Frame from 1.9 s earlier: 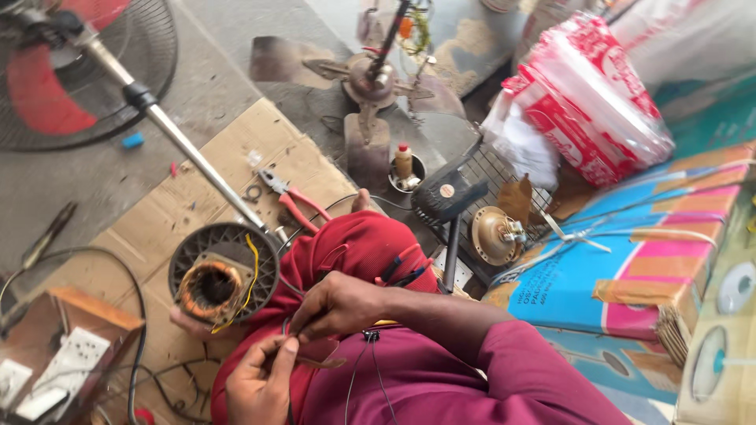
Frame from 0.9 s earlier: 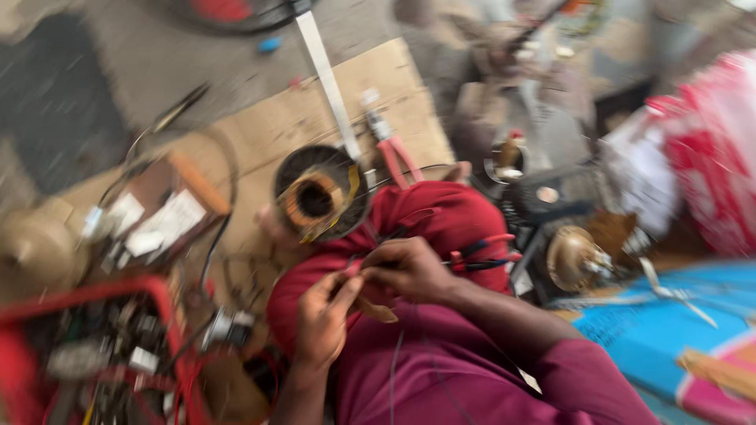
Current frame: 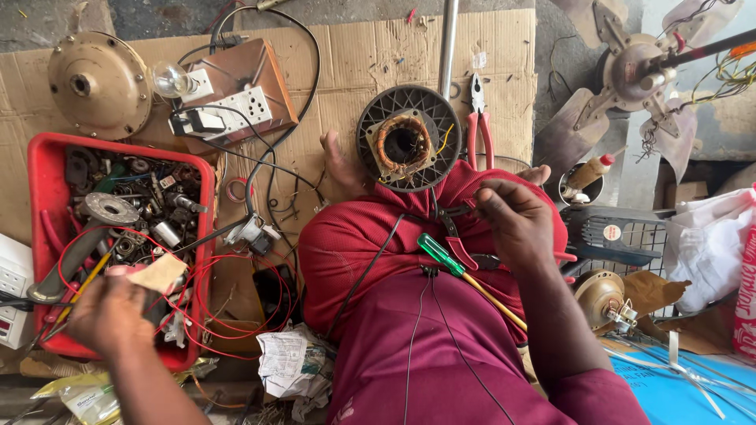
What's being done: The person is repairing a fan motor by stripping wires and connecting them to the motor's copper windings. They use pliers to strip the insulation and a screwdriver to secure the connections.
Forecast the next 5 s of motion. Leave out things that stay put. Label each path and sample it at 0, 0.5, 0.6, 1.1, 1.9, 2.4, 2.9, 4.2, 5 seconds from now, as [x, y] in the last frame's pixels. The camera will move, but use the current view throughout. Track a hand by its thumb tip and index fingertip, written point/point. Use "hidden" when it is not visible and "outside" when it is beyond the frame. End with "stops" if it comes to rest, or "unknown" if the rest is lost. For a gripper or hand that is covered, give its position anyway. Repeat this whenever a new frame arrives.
thin black lead wire: [439, 205] [438, 206] [437, 204] [434, 202] [433, 200] stops
left hand: [117, 264]/[113, 267] [369, 193]/[362, 176] [411, 193]/[412, 178] [414, 188]/[421, 172] [414, 186]/[419, 184] [412, 180]/[419, 186] [413, 183]/[419, 185] [418, 178]/[421, 178] [418, 179]/[420, 180]
right hand: [490, 195]/[486, 186] [475, 190]/[474, 189] [475, 192]/[473, 188] [462, 196]/[458, 185] [459, 195]/[451, 181] [455, 195]/[446, 182] [453, 192]/[448, 185] [432, 181]/[426, 183] [454, 178]/[445, 176]

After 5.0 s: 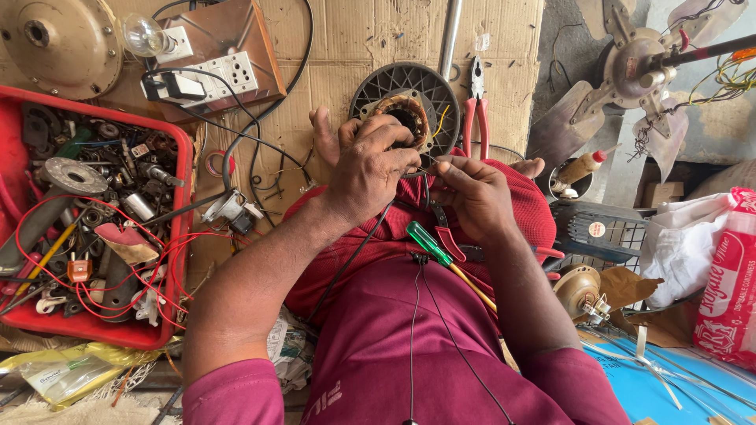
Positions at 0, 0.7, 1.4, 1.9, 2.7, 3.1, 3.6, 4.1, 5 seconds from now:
right hand: [448, 165]/[438, 163] [431, 164]/[424, 169] [434, 167]/[425, 172] [437, 170]/[429, 176] [437, 167]/[429, 170] [431, 169]/[425, 172] [434, 171]/[427, 177] [451, 173]/[443, 177] [435, 172]/[430, 177]

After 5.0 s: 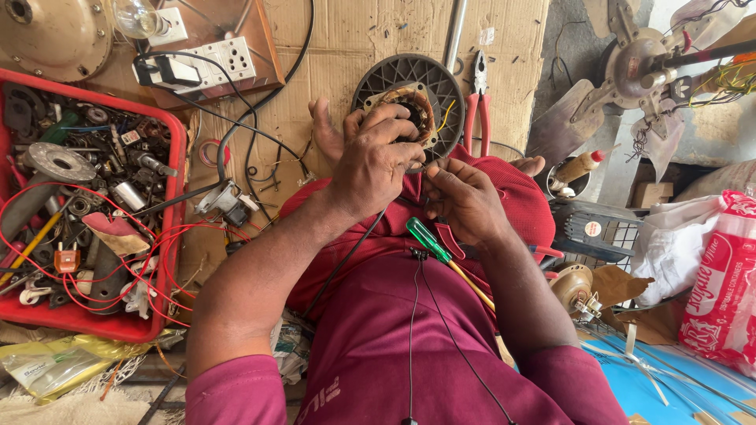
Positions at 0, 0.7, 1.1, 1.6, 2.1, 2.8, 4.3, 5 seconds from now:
right hand: [436, 167]/[430, 172] [439, 164]/[431, 166] [437, 166]/[429, 169] [450, 174]/[444, 178] [437, 165]/[430, 167] [451, 174]/[444, 177] [434, 165]/[429, 169] [448, 166]/[442, 170]

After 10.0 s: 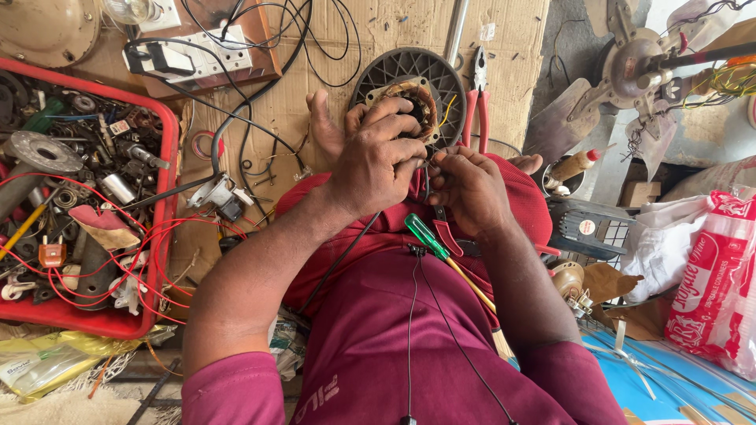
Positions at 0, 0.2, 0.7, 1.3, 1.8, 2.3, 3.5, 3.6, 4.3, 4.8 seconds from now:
motor stator with copper windings: [403, 110] [403, 110] [403, 110] [402, 110] [401, 114] [398, 114] [393, 112] [393, 112] [381, 113] [374, 113]
left hand: [420, 158]/[421, 157] [420, 162]/[420, 157] [418, 157]/[420, 155] [417, 158]/[420, 157] [412, 164]/[412, 131] [394, 113]/[395, 85] [396, 110]/[391, 68] [397, 114]/[383, 64] [379, 135]/[368, 64] [380, 132]/[362, 65]
right hand: [444, 154]/[438, 157] [444, 153]/[437, 155] [438, 161]/[432, 163] [458, 172]/[451, 174] [491, 174]/[484, 177] [490, 178]/[484, 179] [487, 180]/[482, 180] [482, 178]/[477, 179] [451, 162]/[449, 164] [453, 161]/[449, 163]

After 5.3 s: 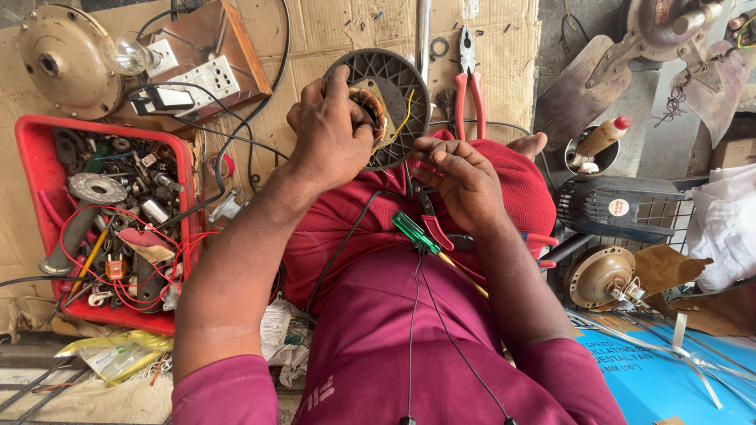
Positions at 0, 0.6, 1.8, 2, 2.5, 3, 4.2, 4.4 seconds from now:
left hand: [362, 128]/[339, 67] [362, 134]/[344, 70] [370, 128]/[359, 72] [376, 131]/[363, 77] [376, 125]/[371, 85] [369, 124]/[370, 84] [373, 170]/[313, 83] [389, 160]/[324, 76]
right hand: [443, 153]/[438, 154] [442, 151]/[438, 151] [467, 147]/[460, 148] [469, 149]/[462, 149] [468, 150]/[461, 149] [468, 150]/[461, 150] [478, 153]/[472, 153] [483, 151]/[475, 150]

